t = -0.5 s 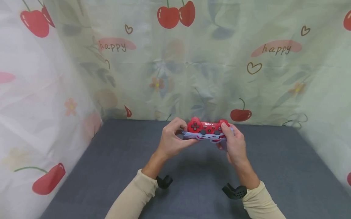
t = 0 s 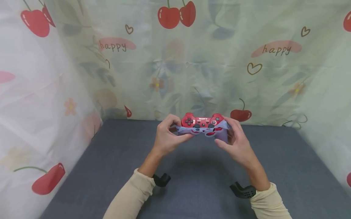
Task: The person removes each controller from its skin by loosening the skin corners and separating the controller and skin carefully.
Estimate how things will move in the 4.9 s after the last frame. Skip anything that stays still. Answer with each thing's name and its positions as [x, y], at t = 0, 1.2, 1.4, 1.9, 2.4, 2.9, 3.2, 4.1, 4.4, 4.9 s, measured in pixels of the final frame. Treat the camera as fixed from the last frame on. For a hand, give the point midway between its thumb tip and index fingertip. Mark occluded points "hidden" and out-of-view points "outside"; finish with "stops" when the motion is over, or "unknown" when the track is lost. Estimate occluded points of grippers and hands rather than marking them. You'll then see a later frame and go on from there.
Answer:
red game controller: [202, 123] [207, 122] [210, 118] [208, 123] [206, 127] [202, 129] [201, 131] stops
light blue silicone controller skin: [203, 131] [206, 128] [209, 125] [208, 129] [206, 132] [202, 133] [201, 135] [200, 137] stops
left hand: [186, 130] [188, 124] [191, 124] [189, 131] [189, 137] [188, 137] [187, 138] [186, 141] stops
right hand: [217, 127] [223, 134] [225, 131] [223, 135] [220, 139] [216, 138] [213, 139] [212, 141] stops

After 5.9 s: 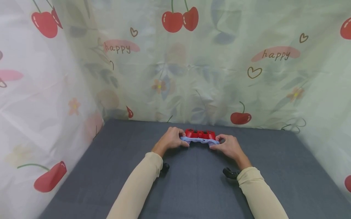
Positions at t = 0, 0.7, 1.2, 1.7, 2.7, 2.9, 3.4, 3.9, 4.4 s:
light blue silicone controller skin: [200, 141] [199, 142] [199, 144] [198, 145] [197, 146] [198, 146] [200, 149] [202, 153] [199, 157]
left hand: [186, 141] [185, 140] [184, 142] [183, 140] [185, 142] [187, 142] [190, 139] [189, 145] [187, 150]

